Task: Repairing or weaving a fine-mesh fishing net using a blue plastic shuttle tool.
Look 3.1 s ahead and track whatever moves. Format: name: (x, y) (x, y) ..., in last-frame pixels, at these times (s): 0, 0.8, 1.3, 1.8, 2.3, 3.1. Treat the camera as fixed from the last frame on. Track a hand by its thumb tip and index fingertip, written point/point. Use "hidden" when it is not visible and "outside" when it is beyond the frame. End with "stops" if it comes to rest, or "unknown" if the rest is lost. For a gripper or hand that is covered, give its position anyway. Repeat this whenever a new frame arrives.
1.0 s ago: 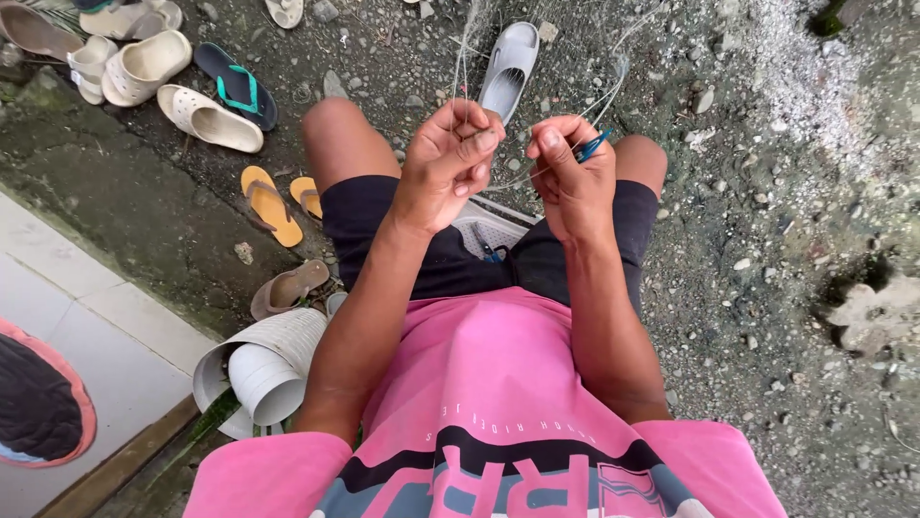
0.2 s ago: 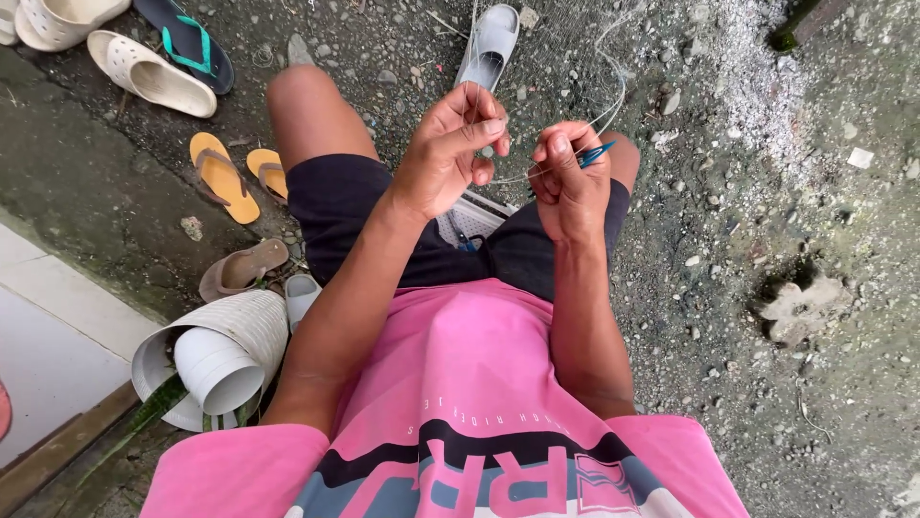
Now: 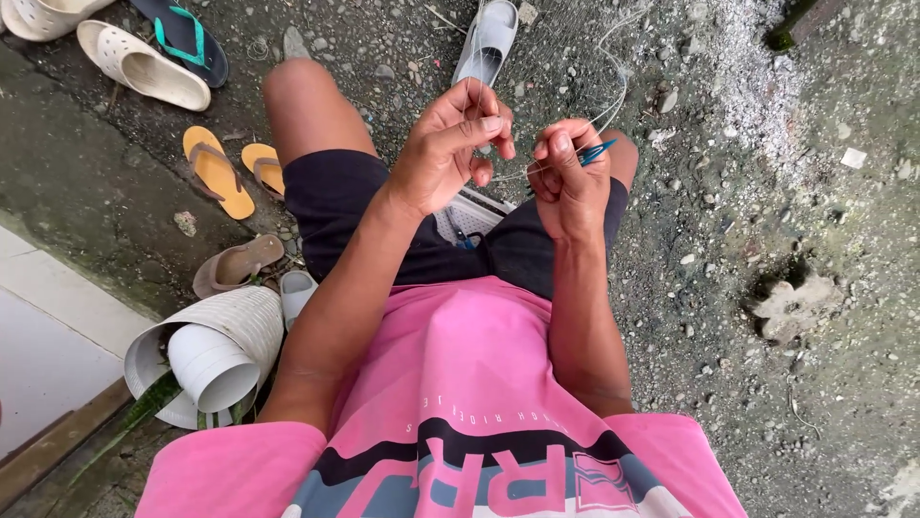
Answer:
blue plastic netting shuttle: (595, 151) (604, 146) (620, 155) (628, 166) (628, 166) (633, 178)
fine-mesh fishing net with clear line: (477, 98) (489, 73) (521, 92) (534, 93) (527, 75) (537, 80)
left hand: (500, 124)/(490, 115) (513, 101)/(499, 89) (531, 119)/(526, 104) (546, 115)/(539, 110) (554, 125)/(529, 107) (552, 139)/(526, 122)
right hand: (556, 136)/(551, 139) (567, 122)/(565, 127) (592, 136)/(589, 138) (604, 150)/(600, 152) (600, 148)/(595, 148) (609, 162)/(607, 162)

